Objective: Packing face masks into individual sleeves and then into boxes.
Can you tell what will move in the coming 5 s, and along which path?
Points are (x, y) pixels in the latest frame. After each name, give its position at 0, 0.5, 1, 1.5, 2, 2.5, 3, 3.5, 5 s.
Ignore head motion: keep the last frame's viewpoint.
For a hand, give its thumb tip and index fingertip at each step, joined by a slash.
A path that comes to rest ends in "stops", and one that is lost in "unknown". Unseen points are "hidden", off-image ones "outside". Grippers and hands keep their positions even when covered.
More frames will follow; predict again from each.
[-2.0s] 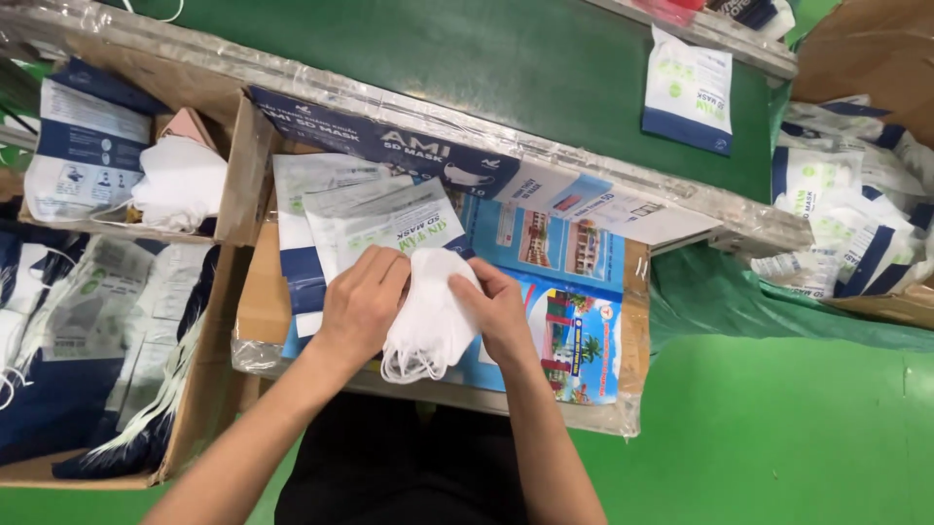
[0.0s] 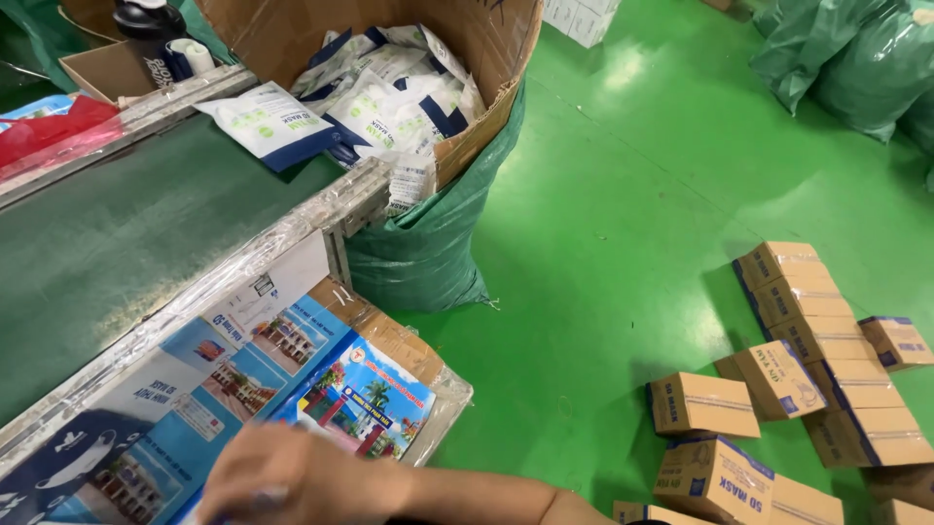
white and navy mask sleeve: hidden (270, 512) outside outside hidden hidden hidden hidden hidden
right hand: (234, 509)/(220, 495) (248, 513)/(253, 508) outside/(245, 520) (284, 500)/(278, 487) outside/(154, 501) outside outside outside/(159, 519) (284, 467)/(234, 423)

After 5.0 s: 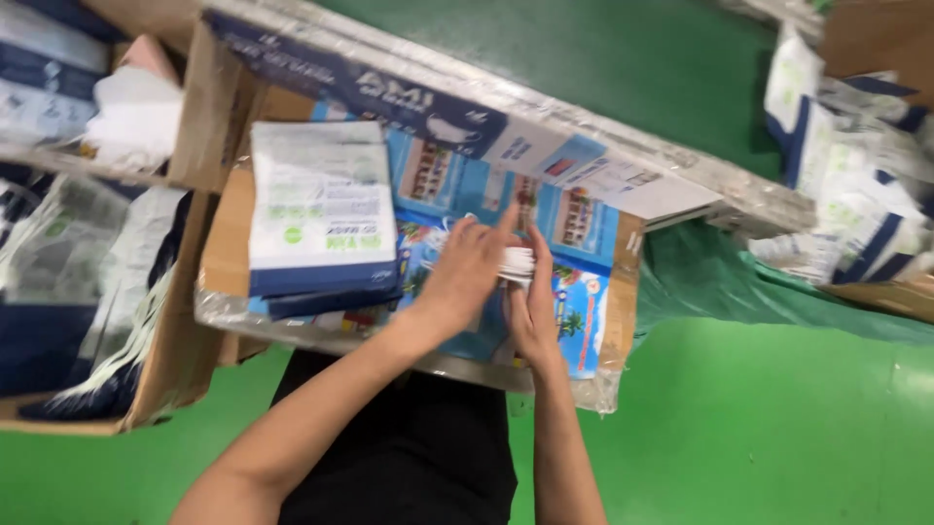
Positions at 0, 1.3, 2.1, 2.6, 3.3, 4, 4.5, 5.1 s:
stack of white masks: (514, 262) (391, 313) (433, 316) (446, 325) hidden hidden hidden hidden
white and navy mask sleeve: (323, 209) (352, 224) (426, 204) (415, 241) (424, 209) (458, 310) (445, 318) (792, 166)
left hand: (495, 277)/(504, 211) (382, 248)/(381, 239) (379, 278)/(394, 260) (424, 280)/(428, 259) (437, 282)/(439, 269) (427, 314)/(405, 263) (408, 297)/(399, 298) outside
right hand: (509, 292)/(535, 236) (428, 268)/(440, 261) (458, 270)/(476, 239) (477, 260)/(481, 242) (477, 284)/(479, 270) (495, 284)/(495, 273) (508, 284)/(510, 283) (686, 245)/(664, 204)

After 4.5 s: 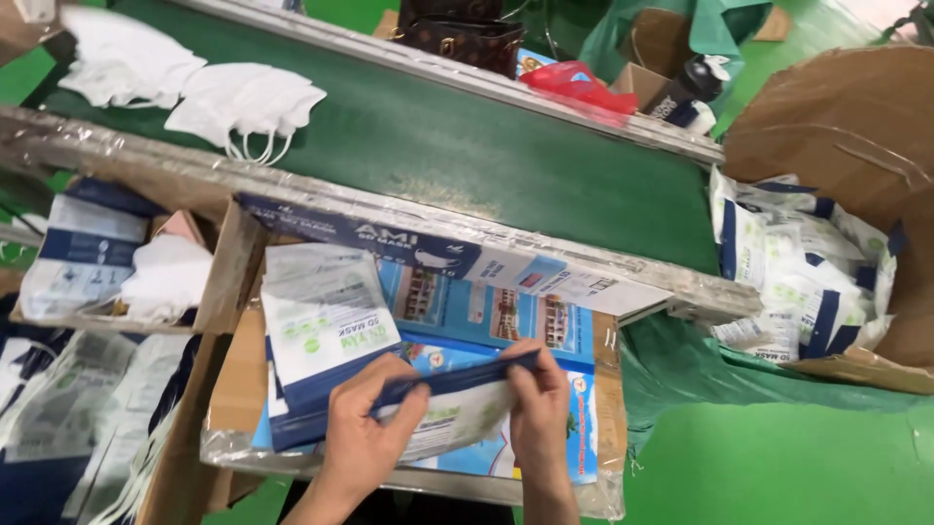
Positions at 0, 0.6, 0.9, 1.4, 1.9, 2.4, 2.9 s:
white and navy mask sleeve: (452, 405) (714, 259) hidden hidden hidden hidden hidden
stack of white masks: (245, 102) (238, 91) (404, 122) (516, 383) (507, 382) (490, 383) (436, 402)
left hand: (420, 389)/(412, 390) (315, 123)/(284, 71) (374, 156)/(384, 127) (484, 416)/(495, 318) (479, 416)/(488, 335) (472, 397)/(475, 328) (352, 376)/(359, 363)
right hand: (505, 374)/(506, 372) (649, 327)/(626, 295) (549, 320)/(568, 287) (509, 392)/(536, 351) (481, 401)/(510, 349) (501, 408)/(506, 357) (468, 368)/(466, 352)

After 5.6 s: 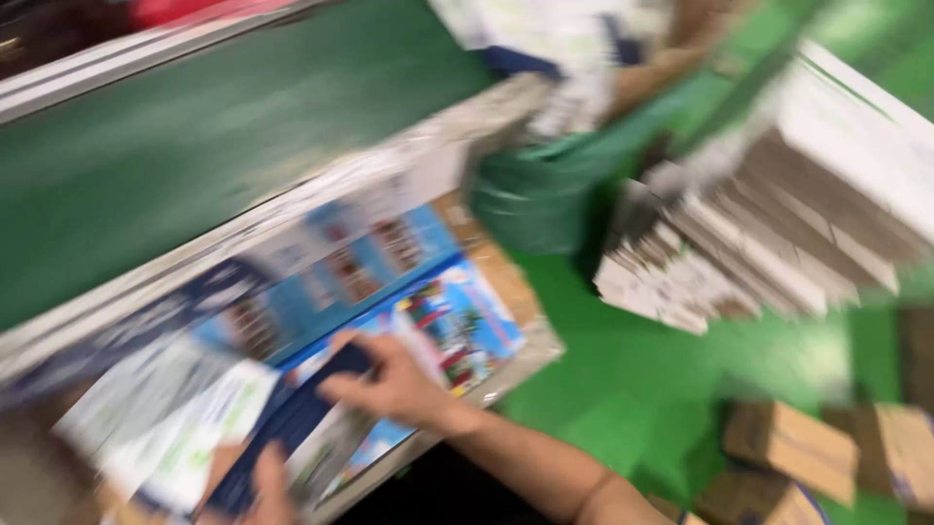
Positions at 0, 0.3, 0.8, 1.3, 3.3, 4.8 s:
white and navy mask sleeve: (299, 437) (394, 174) hidden hidden hidden hidden
stack of white masks: outside outside (6, 247) (309, 374) (336, 439) hidden
white and navy mask sleeve: (175, 416) (175, 416) (175, 416) (175, 416) (201, 396) (343, 417)
left hand: (273, 437)/(254, 429) (84, 285)/outside (44, 283)/(25, 253) (360, 392)/(284, 323) (266, 434)/(254, 416) (304, 424)/(298, 426)
right hand: (333, 389)/(334, 373) (427, 228)/(405, 212) (360, 282)/(350, 238) (359, 375)/(338, 304) (322, 417)/(319, 408) (365, 368)/(361, 357)

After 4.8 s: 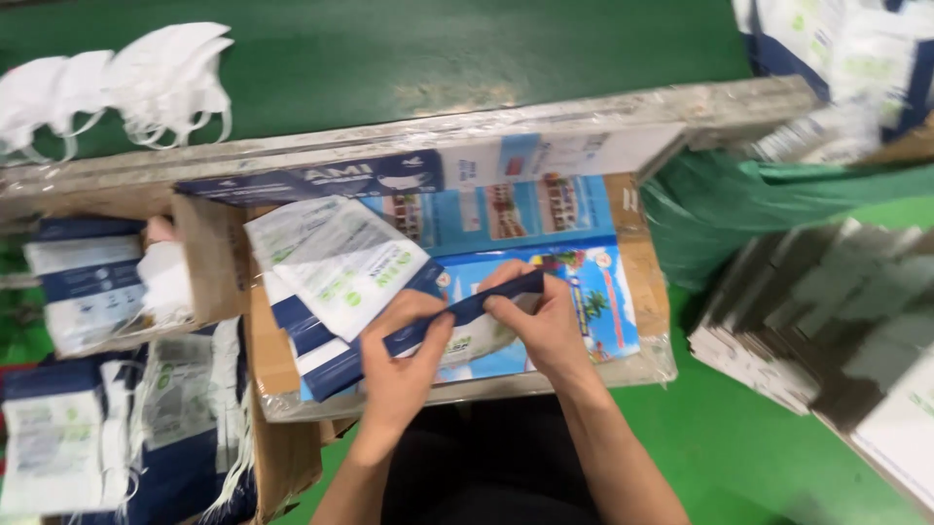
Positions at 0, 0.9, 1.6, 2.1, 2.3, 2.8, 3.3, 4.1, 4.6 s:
stack of white masks: (172, 80) (465, 216) (506, 273) (532, 309) (533, 305) (509, 287) (414, 330) (448, 353) hidden
white and navy mask sleeve: (358, 274) (358, 274) (358, 274) (358, 274) (358, 274) (358, 274) (354, 268) (388, 287) (403, 262)
left hand: (442, 312)/(438, 312) (446, 244)/(447, 197) (493, 300)/(487, 269) (515, 330)/(514, 291) (521, 327)/(512, 247) (461, 300)/(455, 263) (398, 321)/(394, 304) (418, 313)/(406, 292) (433, 306)/(437, 295)
right hand: (501, 293)/(502, 281) (526, 239)/(555, 175) (529, 306)/(535, 262) (560, 317)/(576, 259) (521, 326)/(551, 252) (556, 283)/(555, 265) (445, 288)/(448, 263) (459, 302)/(464, 271) (479, 306)/(475, 292)

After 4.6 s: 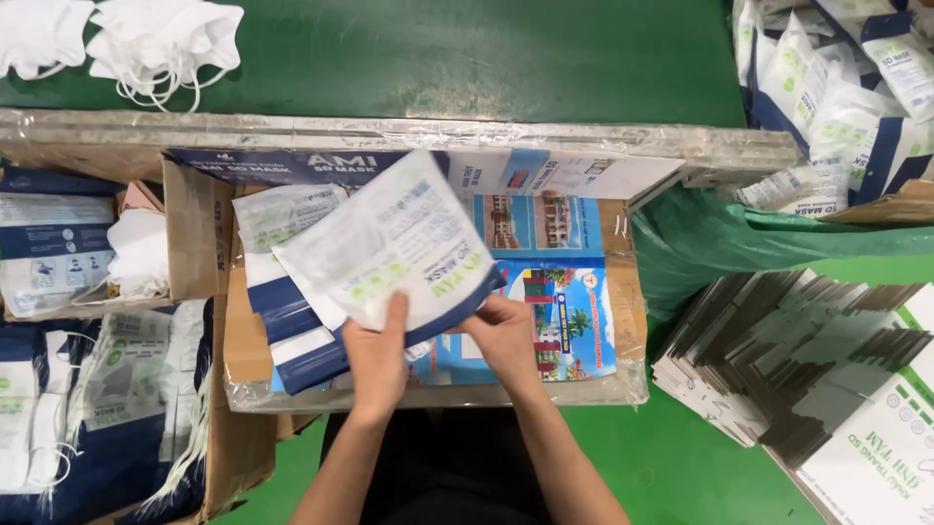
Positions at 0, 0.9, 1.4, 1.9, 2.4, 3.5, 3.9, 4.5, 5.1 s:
white and navy mask sleeve: (394, 251) (484, 308) (638, 201) hidden hidden hidden hidden hidden hidden
stack of white masks: (163, 41) (163, 41) (163, 41) (408, 183) (513, 298) (506, 302) (572, 327) (426, 321) (455, 350)
white and navy mask sleeve: hidden (357, 272) (357, 272) (357, 272) (357, 272) (357, 272) (360, 261) (379, 257) (390, 268)
left hand: (418, 300)/(423, 289) (425, 296)/(416, 301) (349, 113)/(291, 37) (392, 189)/(401, 155) (499, 336)/(492, 250) (496, 333)/(500, 268) (419, 307)/(415, 283) (393, 314)/(392, 304) (426, 306)/(412, 286)
right hand: (462, 305)/(460, 291) (536, 282)/(539, 278) (621, 255)/(616, 235) (537, 246)/(566, 193) (506, 313)/(527, 253) (498, 334)/(532, 255) (558, 306)/(556, 291) (447, 290)/(446, 274) (455, 300)/(472, 265)

